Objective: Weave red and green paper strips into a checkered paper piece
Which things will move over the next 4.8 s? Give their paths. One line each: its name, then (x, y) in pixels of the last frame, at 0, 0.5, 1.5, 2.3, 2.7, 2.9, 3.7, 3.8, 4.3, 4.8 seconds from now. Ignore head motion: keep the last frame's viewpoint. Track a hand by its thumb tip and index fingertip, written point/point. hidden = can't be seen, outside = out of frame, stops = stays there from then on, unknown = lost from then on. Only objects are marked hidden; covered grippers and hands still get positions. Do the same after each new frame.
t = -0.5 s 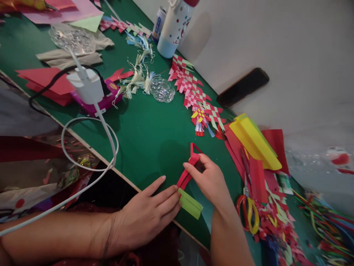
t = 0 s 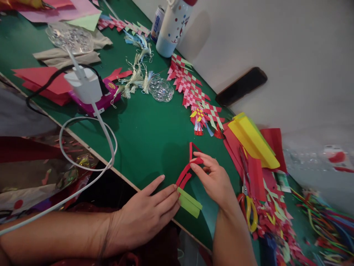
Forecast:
folded red paper strip: (192, 149) (192, 149) (192, 149) (192, 149) (192, 149) (192, 149) (175, 160) (180, 159) (182, 175) (190, 176)
left hand: (170, 216)/(182, 203) (171, 215)/(182, 202) (168, 217)/(181, 204) (167, 217)/(175, 209) (167, 215)/(180, 205) stops
right hand: (192, 163)/(190, 162) (184, 174)/(178, 171) (186, 207)/(181, 207) (194, 192)/(186, 199) (196, 193)/(186, 196) (194, 179)/(191, 175) (189, 169)/(186, 168) (196, 172)/(193, 170) (196, 194)/(190, 192) (195, 203)/(183, 195)

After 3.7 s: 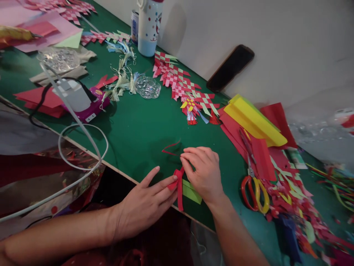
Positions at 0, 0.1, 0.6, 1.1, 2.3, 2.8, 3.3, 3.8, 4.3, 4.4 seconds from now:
folded red paper strip: (170, 151) (174, 149) (179, 164) (187, 164) (182, 161) (182, 162) (180, 169) (180, 170) (180, 165) (179, 165)
red and green paper weave in progress: (183, 185) (183, 184) (182, 183) (181, 181) (181, 181) (181, 181) (177, 180) (176, 180) (181, 182) (181, 182)
right hand: (183, 157)/(181, 157) (190, 158)/(187, 157) (194, 180)/(188, 178) (193, 188)/(181, 182) (180, 165)/(179, 160) (185, 176)/(183, 177) (179, 182)/(175, 180) (181, 183)/(176, 183) (185, 173)/(181, 172) (185, 173)/(181, 173)

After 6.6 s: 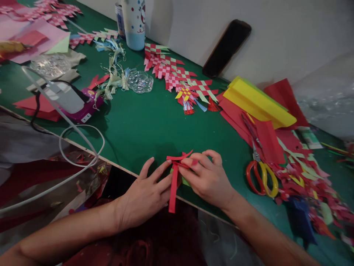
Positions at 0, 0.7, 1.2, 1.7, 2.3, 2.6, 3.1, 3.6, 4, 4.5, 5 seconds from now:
folded red paper strip: (177, 158) (180, 161) (180, 161) (180, 161) (180, 161) (180, 161) (177, 161) (177, 162) stops
left hand: (171, 195)/(180, 183) (172, 199)/(182, 179) (172, 198)/(182, 180) (170, 201)/(182, 180) (170, 200)/(181, 181) (171, 199)/(181, 181) (172, 197)/(181, 181) (171, 201)/(181, 180) stops
right hand: (185, 169)/(179, 168) (179, 166)/(186, 140) (198, 180)/(185, 179) (195, 173)/(191, 171) (188, 152)/(183, 146) (190, 142)/(185, 136) (185, 168)/(177, 161) (189, 168)/(180, 163) (188, 170)/(188, 163) (192, 169)/(188, 162) (189, 167)/(186, 165)

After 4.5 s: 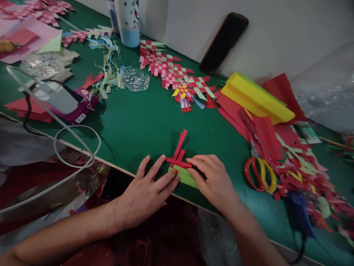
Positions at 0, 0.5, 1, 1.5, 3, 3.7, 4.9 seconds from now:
left hand: (169, 201)/(179, 178) (169, 201)/(180, 179) (170, 202)/(180, 179) (171, 202)/(180, 179) (170, 201)/(179, 179) (169, 201)/(179, 179) (171, 192)/(180, 179)
right hand: (190, 167)/(186, 160) (187, 165)/(184, 164) (187, 165)/(183, 164) (189, 166)/(186, 165) (189, 169)/(187, 164) (190, 167)/(188, 166) (183, 157)/(187, 162)

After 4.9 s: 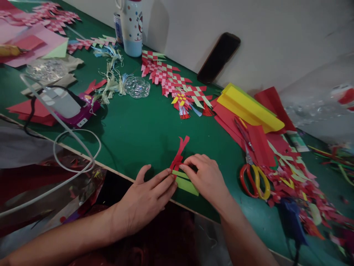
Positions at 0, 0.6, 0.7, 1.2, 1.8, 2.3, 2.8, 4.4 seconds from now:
folded red paper strip: (178, 163) (193, 131) (193, 135) stops
right hand: (181, 163)/(184, 167) (196, 134)/(198, 134) (198, 140)/(199, 134) (183, 180)/(180, 177) (188, 184)/(180, 177) (189, 186)/(182, 180) (252, 166)/(244, 159) (267, 160)/(270, 155)

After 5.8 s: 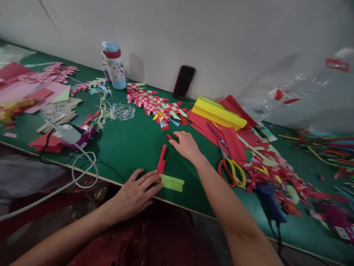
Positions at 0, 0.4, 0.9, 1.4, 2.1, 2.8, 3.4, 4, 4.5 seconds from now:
folded red paper strip: (171, 138) (178, 144) (182, 179) (182, 180) (193, 170) (193, 170) (193, 170) (193, 166) (186, 169)
left hand: (153, 200)/(162, 187) (152, 202)/(161, 186) (152, 200)/(161, 185) (150, 208)/(163, 184) (151, 207)/(161, 184) (151, 201)/(160, 182) (150, 208)/(160, 183) (151, 200)/(159, 176) (155, 193)/(162, 178)
right hand: (171, 140)/(171, 135) (178, 145)/(179, 146) (184, 179)/(184, 181) (183, 181)/(183, 182) (166, 181)/(159, 175) (165, 192)/(164, 179) (167, 192)/(165, 178) (198, 172)/(198, 170) (193, 178)/(193, 169)

